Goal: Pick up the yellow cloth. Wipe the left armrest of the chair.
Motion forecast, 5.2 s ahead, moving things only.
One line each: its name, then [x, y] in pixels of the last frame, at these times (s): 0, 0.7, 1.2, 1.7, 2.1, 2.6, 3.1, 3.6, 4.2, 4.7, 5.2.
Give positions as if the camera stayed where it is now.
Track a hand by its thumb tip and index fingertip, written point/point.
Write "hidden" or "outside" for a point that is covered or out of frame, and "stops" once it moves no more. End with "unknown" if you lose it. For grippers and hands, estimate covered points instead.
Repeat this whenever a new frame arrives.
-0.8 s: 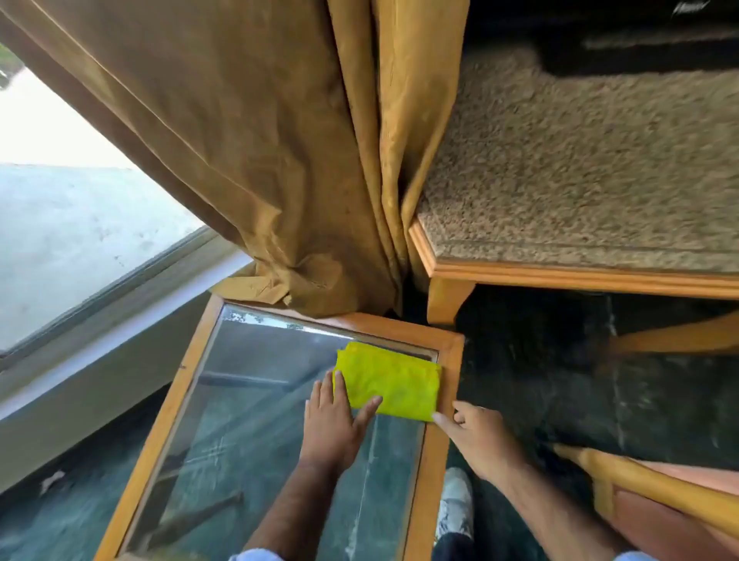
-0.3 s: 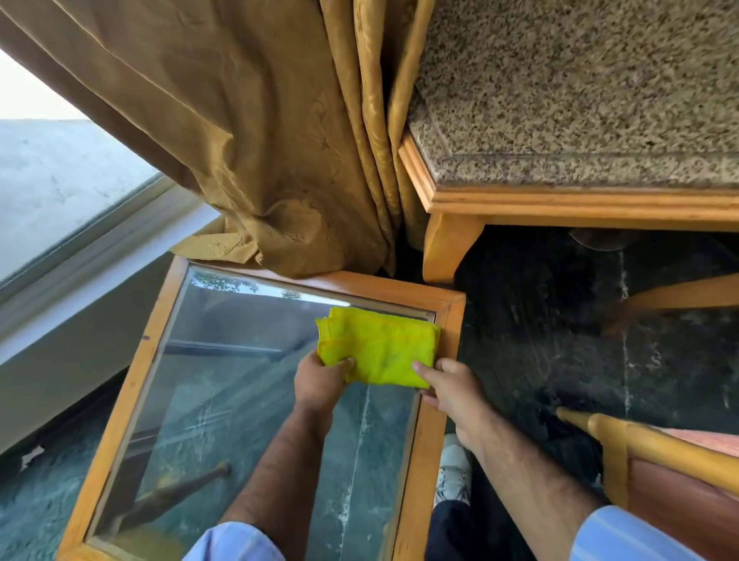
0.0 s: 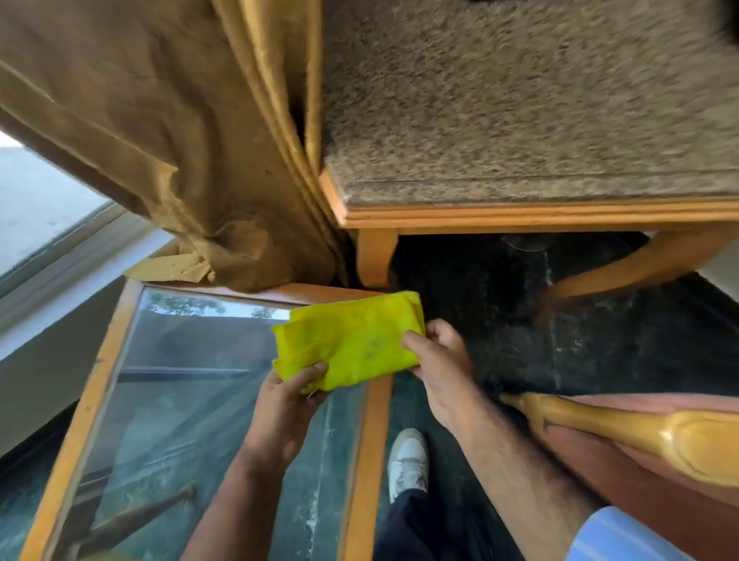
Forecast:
yellow cloth: [350, 340] outside outside outside outside outside outside outside outside outside outside
left hand: [324, 369]/[321, 349] outside outside outside outside outside outside outside outside outside outside
right hand: [395, 342]/[407, 338] outside outside outside outside outside outside outside outside outside outside

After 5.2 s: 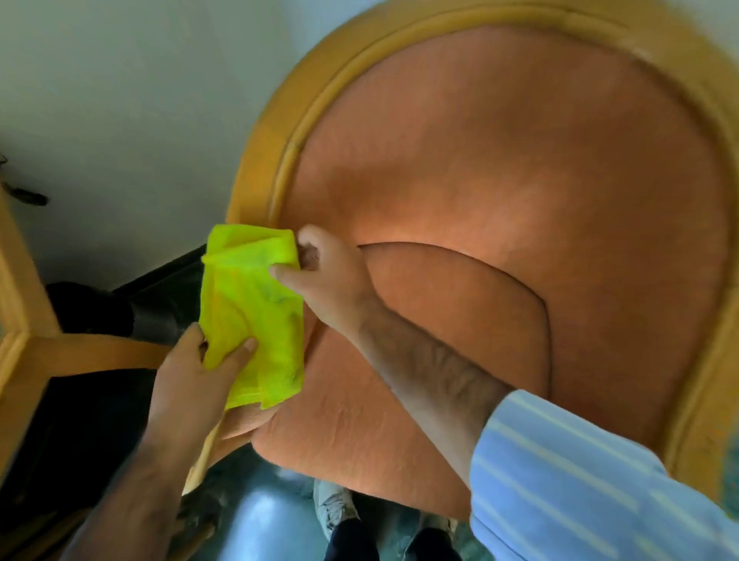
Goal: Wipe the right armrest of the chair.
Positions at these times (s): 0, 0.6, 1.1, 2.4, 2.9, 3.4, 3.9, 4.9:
yellow cloth: [253, 315] [716, 455] [697, 470] [717, 391] [720, 415] [707, 422] [708, 438] [217, 372]
left hand: [253, 338]/[238, 331] [717, 494]/[684, 454] outside outside outside outside [737, 406]/[687, 345] [126, 435]/[131, 425]
right hand: [278, 272]/[293, 266] outside [687, 484]/[730, 465] [686, 409]/[720, 384] [716, 443]/[690, 415] [683, 427]/[701, 403] [722, 488]/[708, 490] [251, 344]/[248, 326]

